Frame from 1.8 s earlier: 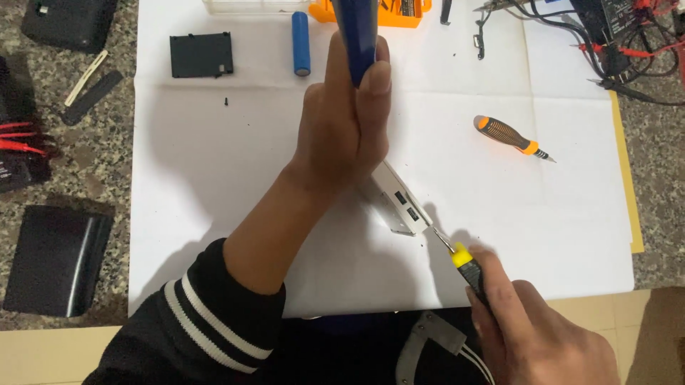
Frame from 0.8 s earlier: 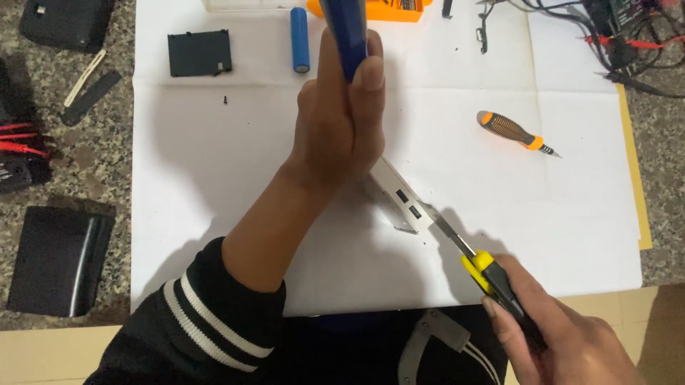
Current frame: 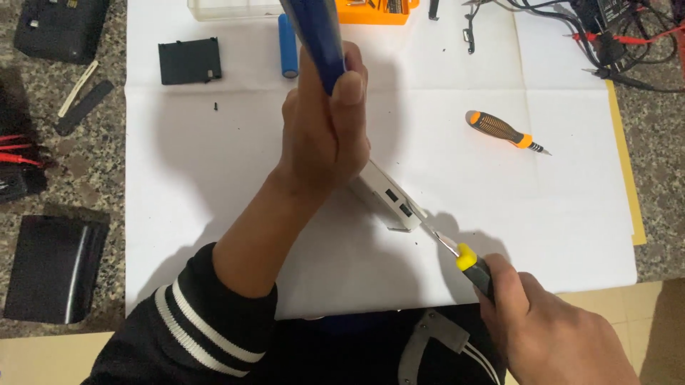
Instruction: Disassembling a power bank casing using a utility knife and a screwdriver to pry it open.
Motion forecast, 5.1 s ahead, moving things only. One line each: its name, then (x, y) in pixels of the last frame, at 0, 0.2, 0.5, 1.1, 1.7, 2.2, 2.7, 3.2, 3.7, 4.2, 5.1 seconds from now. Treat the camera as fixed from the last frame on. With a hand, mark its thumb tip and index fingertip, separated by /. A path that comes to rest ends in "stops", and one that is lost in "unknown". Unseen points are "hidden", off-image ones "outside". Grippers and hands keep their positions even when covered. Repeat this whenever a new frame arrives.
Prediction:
white power bank: (368, 182) (367, 182) (369, 181) (369, 181) (363, 174) (357, 175) (355, 172) (357, 176) (353, 174) stops
yellow and black utility knife: (473, 266) (472, 265) (472, 266) (468, 271) (462, 268) (455, 271) (457, 273) (457, 274) (451, 270) (445, 270) (507, 256)
blue-handled screwdriver: (333, 73) (333, 75) (333, 76) (335, 80) (318, 53) (301, 43) (279, 27) (282, 30) (304, 29) (125, 19) (264, 155)
left hand: (355, 79)/(363, 70) (357, 79)/(362, 78) (354, 78)/(360, 80) (357, 82)/(362, 82) (355, 55)/(345, 61) (343, 48)/(329, 50) (325, 28)/(315, 35) (329, 25)/(320, 26) (338, 37)/(328, 21) (201, 16)/(197, 23) (348, 223)/(386, 156)
right hand: (484, 308)/(500, 260) (487, 300)/(503, 254) (488, 302)/(501, 254) (475, 294)/(495, 257) (474, 289)/(482, 259) (469, 290)/(474, 263) (468, 291)/(476, 263) (464, 299)/(473, 262) (454, 294)/(469, 255) (443, 303)/(455, 260) (473, 275)/(470, 245)

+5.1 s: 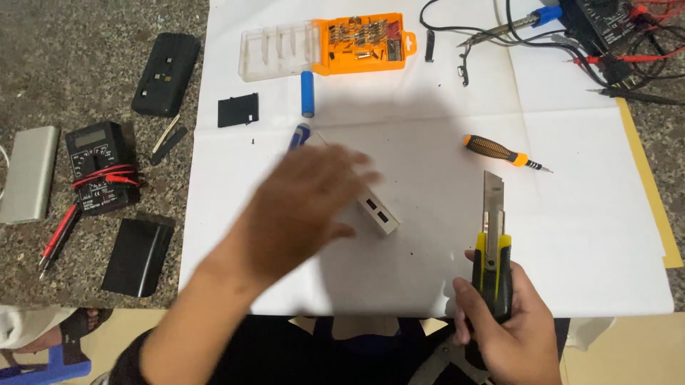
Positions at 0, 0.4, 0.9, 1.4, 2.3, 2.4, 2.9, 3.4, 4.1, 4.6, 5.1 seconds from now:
white power bank: (363, 192) (389, 218) (404, 239) (399, 248) (385, 199) (386, 195) (384, 188) (388, 189) (387, 188) (391, 186) (396, 188)
yellow and black utility knife: (492, 267) (514, 272) (490, 226) (493, 234) (446, 218) (435, 207) (438, 210) (457, 292) (442, 268) (440, 254) (441, 251)
left hand: (343, 231)/(365, 173) (386, 206)/(384, 199) (395, 244)/(378, 227) (388, 253)/(374, 228) (365, 153)/(353, 141) (363, 140)/(359, 133) (351, 124)/(357, 125) (352, 122)/(358, 119) (342, 120)/(361, 120) stops
right hand: (457, 284)/(460, 257) (462, 277)/(475, 247) (425, 257)/(452, 219) (426, 281)/(452, 227) (383, 243)/(431, 216) (382, 235)/(429, 217) (394, 236)/(423, 215) (453, 313)/(463, 289) (443, 292)/(451, 242) (442, 279)/(457, 224) (443, 281)/(457, 218)

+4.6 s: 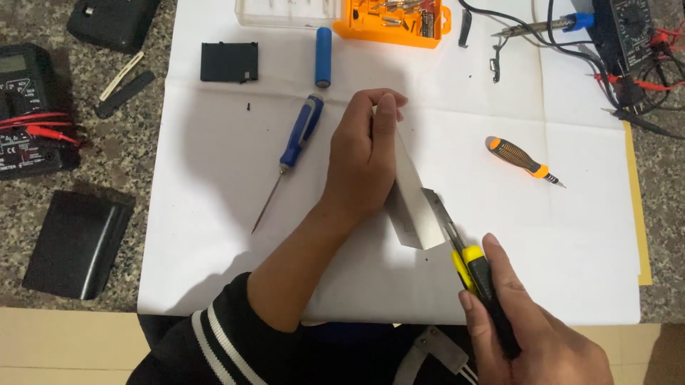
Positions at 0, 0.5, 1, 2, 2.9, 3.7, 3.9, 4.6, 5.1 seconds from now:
yellow and black utility knife: (471, 269) (473, 268) (477, 265) (477, 282) (481, 294) (480, 305) stops
right hand: (471, 298)/(492, 239) (474, 300)/(493, 233) (477, 303)/(497, 240) (476, 304)/(495, 257) (474, 323)/(501, 285) (472, 336)/(499, 302) (468, 332)/(499, 314) (467, 328)/(476, 304) (465, 318)/(453, 324)

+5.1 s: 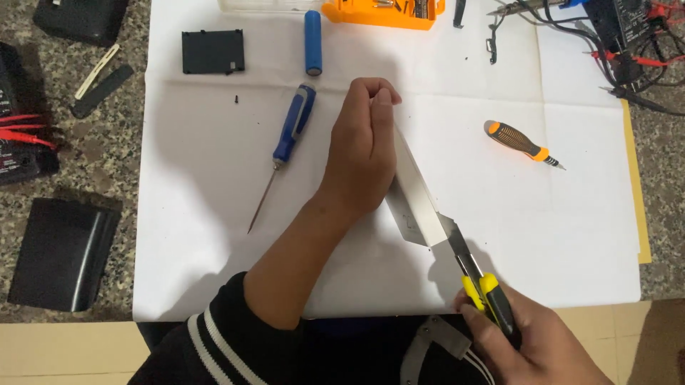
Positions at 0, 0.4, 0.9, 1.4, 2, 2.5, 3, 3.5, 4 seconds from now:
yellow and black utility knife: (485, 294) (485, 294) (481, 297) (479, 295) (474, 293) (473, 289) (468, 293) (459, 292) (474, 295)
right hand: (470, 306)/(458, 313) (475, 309)/(463, 296) (460, 318)/(463, 292) (451, 314)/(454, 293) (444, 315)/(445, 301) (463, 308)/(459, 304) (453, 305)/(449, 313) (454, 297)/(436, 302) (480, 291)/(455, 329)

